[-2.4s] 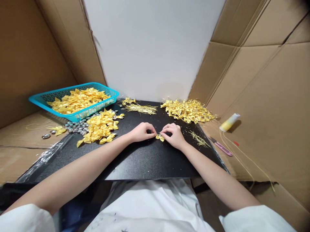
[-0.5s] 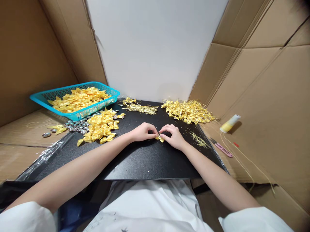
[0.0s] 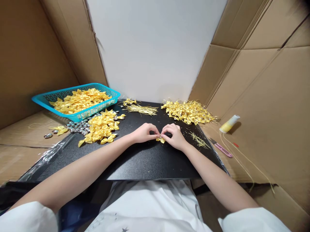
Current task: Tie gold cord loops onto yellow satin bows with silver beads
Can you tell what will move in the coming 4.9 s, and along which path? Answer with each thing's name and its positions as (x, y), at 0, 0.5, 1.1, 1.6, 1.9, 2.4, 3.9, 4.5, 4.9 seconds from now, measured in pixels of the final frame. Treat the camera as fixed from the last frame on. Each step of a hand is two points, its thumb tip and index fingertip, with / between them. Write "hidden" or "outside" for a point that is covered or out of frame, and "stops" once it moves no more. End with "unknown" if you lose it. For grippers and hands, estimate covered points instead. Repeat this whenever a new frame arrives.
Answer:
left hand: (160, 137)/(159, 138) (160, 135)/(159, 138) (162, 139)/(163, 133) (163, 136)/(162, 135) (164, 137)/(163, 136) (163, 138)/(162, 137) (159, 137)/(161, 139) (159, 132)/(163, 134) (155, 138)/(157, 138)

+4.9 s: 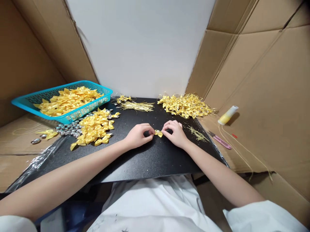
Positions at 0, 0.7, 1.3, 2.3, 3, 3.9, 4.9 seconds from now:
yellow satin bow with silver bead: (158, 133) (159, 132) (163, 128) (165, 127) stops
left hand: (152, 135)/(154, 136) (158, 131)/(159, 132) (161, 127)/(159, 130) (164, 126)/(164, 129) stops
right hand: (162, 131)/(162, 133) (163, 129)/(163, 131) (166, 126)/(167, 128) (167, 125)/(167, 127) (166, 126)/(166, 128) (165, 130)/(165, 131) (167, 129)/(169, 131)

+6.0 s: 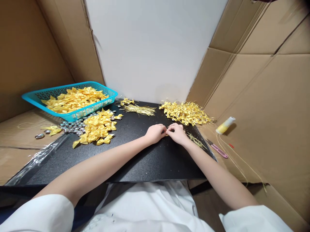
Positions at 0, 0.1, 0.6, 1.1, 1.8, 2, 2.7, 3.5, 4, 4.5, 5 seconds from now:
yellow satin bow with silver bead: (167, 133) (167, 134) (167, 134) (167, 134) (167, 134) (167, 134) (167, 135) (167, 135) (167, 135) (163, 136) (165, 140)
left hand: (166, 133)/(165, 133) (166, 132)/(165, 134) (166, 132)/(165, 133) (166, 132)/(164, 134) (166, 133)/(165, 134) (167, 133)/(165, 134) (167, 133)/(165, 134) (168, 134)/(165, 134) (165, 133)/(164, 135) (158, 133)/(160, 131) (164, 139)/(163, 141)
right hand: (167, 132)/(166, 135) (167, 131)/(166, 135) (165, 130)/(166, 136) (164, 129)/(165, 130) (166, 131)/(163, 132) (166, 133)/(163, 134) (169, 133)/(167, 134) (165, 136)/(173, 135) (170, 130)/(175, 131) (169, 132)/(175, 131) (172, 129)/(177, 129)

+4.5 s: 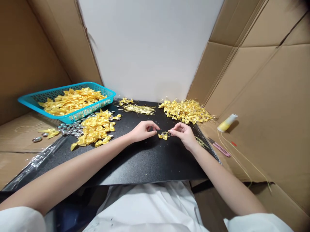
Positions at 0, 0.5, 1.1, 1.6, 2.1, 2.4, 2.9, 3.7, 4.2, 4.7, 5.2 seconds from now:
yellow satin bow with silver bead: (163, 136) (165, 139) (166, 151) (165, 156) (163, 158) (164, 162) (163, 144) (158, 130) (158, 134) (158, 140) (157, 141)
gold cord loop: (166, 132) (167, 134) (170, 141) (169, 151) (169, 159) (167, 168) (163, 149) (157, 142) (161, 144) (163, 150) (162, 149)
left hand: (158, 133)/(160, 130) (165, 138)/(163, 141) (169, 149)/(166, 153) (164, 154)/(164, 156) (157, 156)/(162, 155) (161, 159)/(163, 159) (162, 139)/(163, 141) (157, 133)/(153, 143) (157, 137)/(148, 147) (158, 139)/(148, 149) (158, 141)/(149, 149)
right hand: (169, 131)/(175, 130) (172, 128)/(177, 128) (174, 131)/(180, 130) (171, 145)/(178, 143) (173, 160)/(178, 156) (172, 170)/(175, 167) (164, 142)/(160, 140) (162, 134)/(167, 133) (162, 136)/(163, 139) (170, 141)/(165, 145) (161, 141)/(162, 143)

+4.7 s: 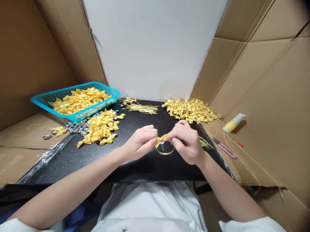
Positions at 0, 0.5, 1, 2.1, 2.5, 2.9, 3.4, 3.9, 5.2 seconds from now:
yellow satin bow with silver bead: (161, 140) (159, 141) (160, 141) (161, 139) (160, 139) (158, 139) (157, 139) (159, 137) (155, 147)
gold cord loop: (165, 150) (164, 149) (166, 150) (163, 153) (166, 150) (166, 144) (166, 144) (166, 137) (157, 148)
left hand: (160, 139)/(150, 148) (160, 141)/(151, 149) (157, 139)/(149, 147) (159, 143)/(157, 143) (158, 142)/(156, 143) (158, 141)/(155, 142) (159, 142)/(155, 144) (157, 135)/(153, 144) (157, 144)/(149, 150)
right hand: (173, 141)/(167, 144) (163, 140)/(164, 143) (166, 139)/(169, 146) (161, 144)/(164, 144) (159, 142)/(163, 143) (159, 139)/(161, 141) (158, 139)/(161, 142) (160, 136)/(164, 140) (156, 160)/(154, 153)

